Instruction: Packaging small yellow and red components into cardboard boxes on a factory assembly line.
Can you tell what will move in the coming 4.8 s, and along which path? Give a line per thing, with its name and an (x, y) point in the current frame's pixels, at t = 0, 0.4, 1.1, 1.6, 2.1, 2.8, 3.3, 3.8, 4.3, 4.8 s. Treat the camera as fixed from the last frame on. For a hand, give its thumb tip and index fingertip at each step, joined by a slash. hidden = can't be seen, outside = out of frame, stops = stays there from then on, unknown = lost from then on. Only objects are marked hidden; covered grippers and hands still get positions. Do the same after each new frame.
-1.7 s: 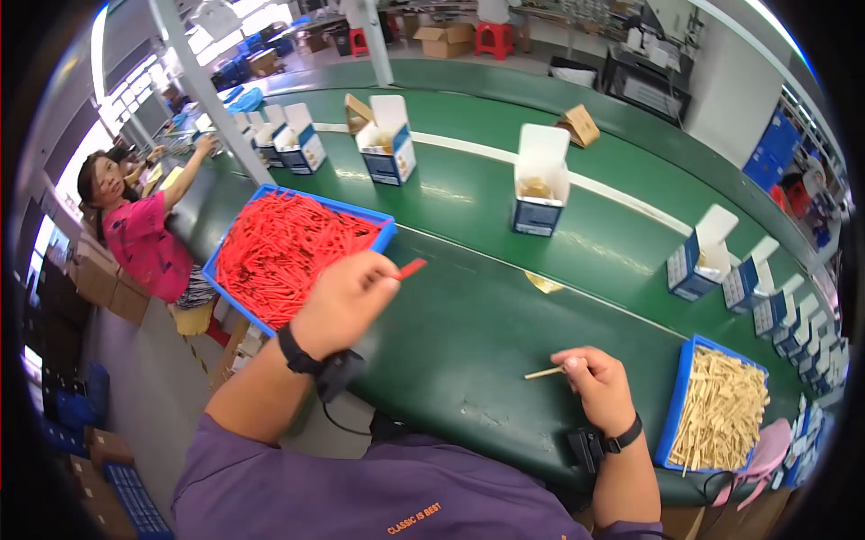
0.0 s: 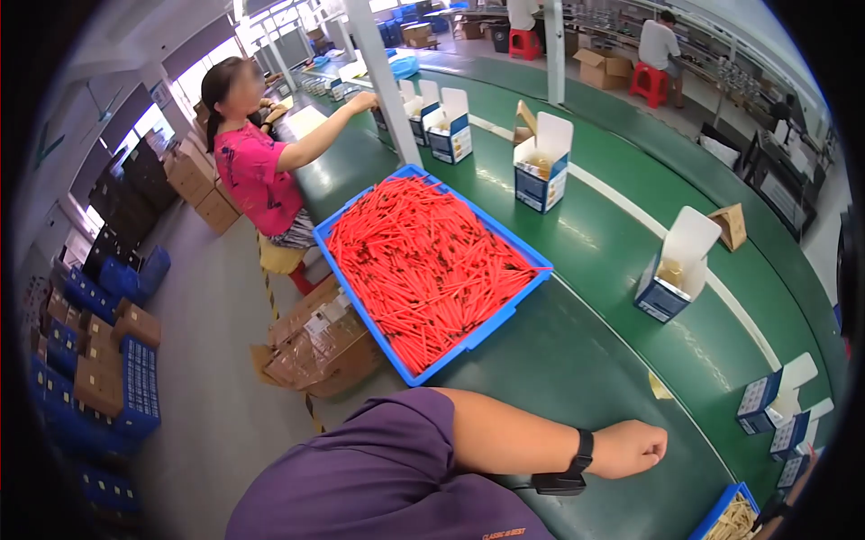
small red brush: hidden hidden hidden (681, 437) (684, 439) (675, 439) (620, 363) (617, 351) (615, 358) (615, 363)
left hand: (653, 460)/(653, 457) (660, 454)/(667, 446) (682, 422)/(679, 422) (673, 427)/(670, 428) (673, 430)/(671, 431) (668, 423)/(669, 423) (606, 353)/(610, 356) (604, 340)/(603, 348) (601, 350)/(598, 357) (602, 354)/(600, 359)

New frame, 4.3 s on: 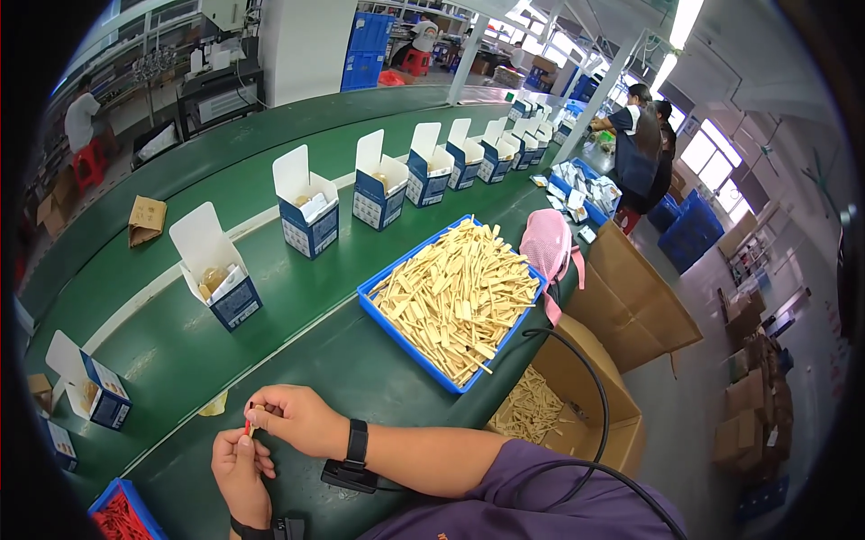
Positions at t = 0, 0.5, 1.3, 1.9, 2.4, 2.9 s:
small red brush: (249, 423) (254, 422) (246, 417) (287, 311) (276, 222) (280, 243)
small wooden spatula: (253, 425) (257, 425) (254, 419) (284, 318) hidden hidden
open blue and white box: (309, 216) (309, 216) (309, 216) (309, 216) (309, 216) (283, 230)
left hand: (241, 434)/(248, 436) (245, 434)/(250, 434) (233, 425)/(240, 427) (244, 430)/(249, 425) (263, 432)/(263, 425) unknown
right hand: (251, 414)/(247, 415) (256, 413)/(253, 413) (247, 401)/(247, 407) (300, 294)/(304, 293) (275, 203)/(279, 207) (278, 232)/(285, 234)

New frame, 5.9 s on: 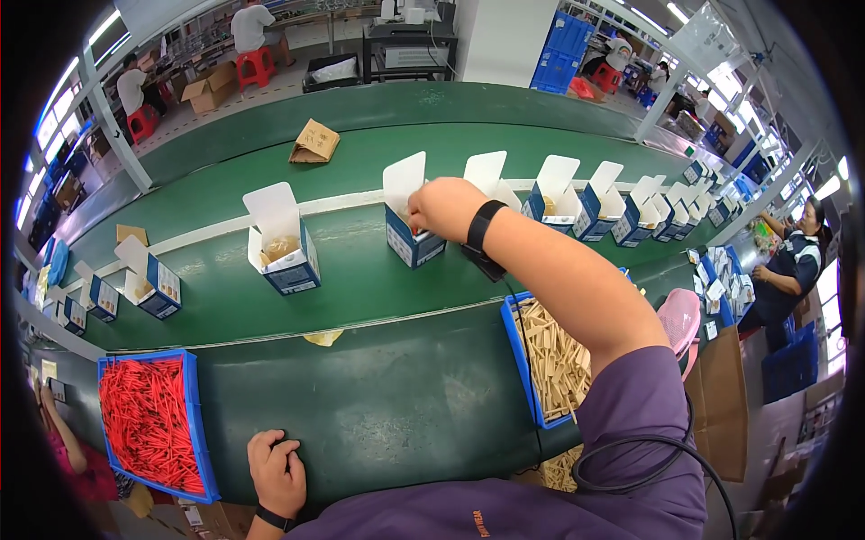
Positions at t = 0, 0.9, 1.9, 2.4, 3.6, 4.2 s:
small red brush: hidden hidden hidden hidden (340, 378) (412, 358)
small red brush: hidden hidden hidden hidden (338, 374) (395, 361)
small wooden spatula: hidden hidden hidden hidden (418, 390) (420, 371)
open blue and white box: (414, 229) (417, 232) (406, 230) (389, 234) stops
left hand: (289, 456)/(291, 448) (295, 465)/(298, 454) (294, 474)/(294, 461) (183, 453)/(179, 437) (337, 386)/(351, 375) (400, 367)/(407, 365)
right hand: (415, 216)/(424, 216) (424, 248)/(432, 246) (407, 225)/(400, 223) (531, 238)/(526, 221) (417, 394)/(414, 385) (422, 351)/(415, 353)

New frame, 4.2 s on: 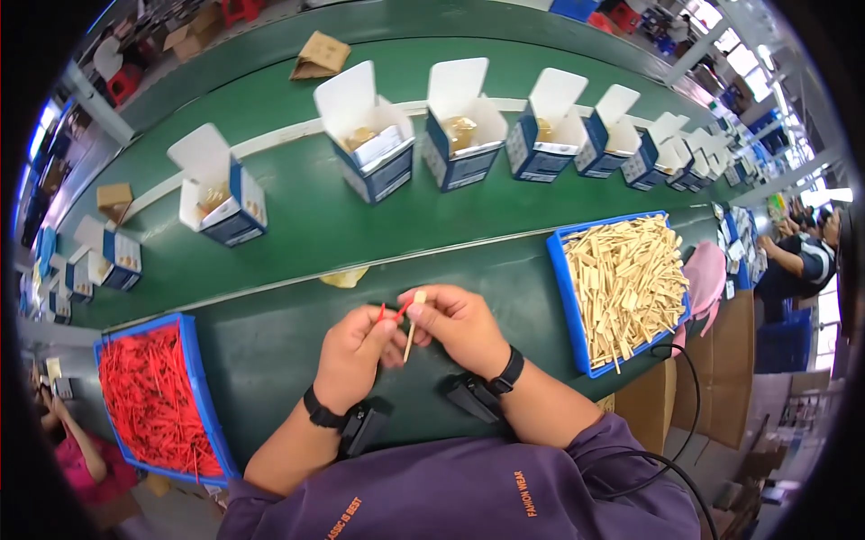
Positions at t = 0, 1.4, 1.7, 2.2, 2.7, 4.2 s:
small red brush: (403, 310) (423, 350) (420, 349) (444, 312) (486, 149) hidden
small red brush: (383, 313) (394, 316) (397, 316) (425, 319) (412, 294) (458, 300)
small wooden spatula: (412, 327) (436, 330) (432, 338) (454, 306) (476, 156) hidden
open blue and white box: (464, 144) (464, 144) (464, 144) (464, 144) (464, 144) (437, 154)
left hand: (388, 322)/(397, 317) (422, 319)/(418, 319) (426, 319)/(424, 322) (437, 319)/(440, 315) (418, 305)/(431, 299) (452, 300)/(447, 296)
right hand: (416, 303)/(408, 303) (432, 329)/(424, 316) (435, 329)/(428, 316) (454, 303)/(447, 297) (509, 145)/(513, 140) (447, 146)/(458, 151)

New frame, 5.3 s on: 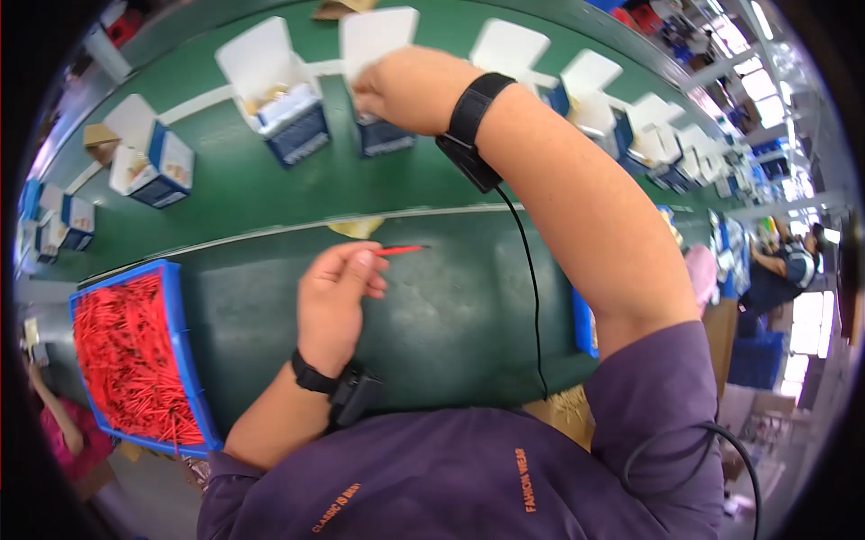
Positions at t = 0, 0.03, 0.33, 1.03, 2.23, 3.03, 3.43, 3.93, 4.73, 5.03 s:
small red brush: (400, 251) (399, 250) (425, 265) (322, 258) (220, 144) hidden hidden hidden hidden hidden
small wooden spatula: hidden hidden hidden hidden (219, 217) (219, 217) (271, 202) (241, 304) (249, 310) (228, 307)
small red brush: hidden hidden hidden hidden hidden hidden hidden hidden (160, 298) (232, 282)
small red brush: hidden hidden hidden hidden hidden hidden hidden hidden (156, 297) (228, 281)
open blue and white box: (383, 115) (379, 112) (125, 182) stops
open blue and white box: (503, 70) (503, 70) (503, 70) (503, 70) (503, 70) (227, 134) (166, 163) stops
left hand: (369, 256)/(374, 248) (367, 254)/(372, 246) (393, 269)/(399, 256) (311, 282)/(329, 272) (217, 302)/(232, 285) (229, 296)/(237, 281) (200, 304)/(207, 290) (102, 351)/(95, 334) (156, 320)/(167, 319) (223, 301)/(234, 296)
right hand: (369, 101)/(375, 92) (370, 99)/(377, 87) (619, 222)/(624, 213) (538, 232)/(556, 228) (232, 135)/(243, 135) (215, 145)/(221, 138) (303, 193)/(306, 186) (255, 303)/(258, 292) (259, 312)/(256, 294) (249, 290)/(243, 277)

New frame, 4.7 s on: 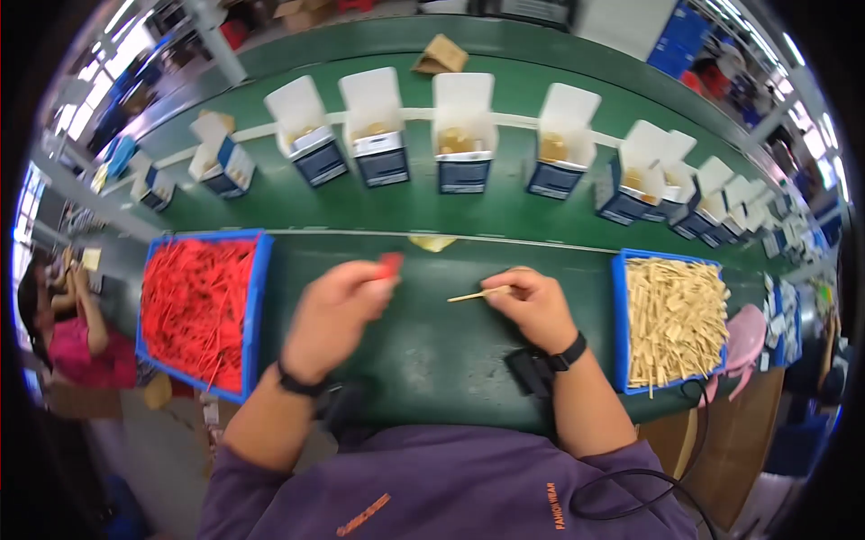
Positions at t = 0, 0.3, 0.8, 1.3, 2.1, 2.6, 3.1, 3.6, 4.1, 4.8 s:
small red brush: (392, 265) (464, 268) (477, 288) (520, 154) hidden hidden hidden hidden hidden hidden
small red brush: (387, 263) (459, 267) (469, 273) (462, 264) (462, 264) (472, 259) (492, 265) (507, 290) hidden hidden
open blue and white box: (560, 159) (560, 159) (560, 159) (560, 159) (523, 144) (500, 155) stops
left hand: (383, 284)/(389, 287) (452, 282)/(458, 281) (459, 288)/(464, 291) (454, 275)/(462, 278) (463, 277)/(469, 277) (467, 272)/(474, 269) (479, 276)/(489, 277) (495, 300)/(501, 300) (489, 286)/(496, 280) (494, 293)/(498, 283)
right hand: (479, 298)/(474, 284) (484, 276)/(475, 267) (497, 273)/(492, 271) (527, 147)/(534, 148) (523, 171)/(523, 177) (647, 270)/(654, 275) (529, 266)/(522, 263) (529, 268)/(527, 268) (572, 167)/(575, 172) (624, 232)/(629, 222)

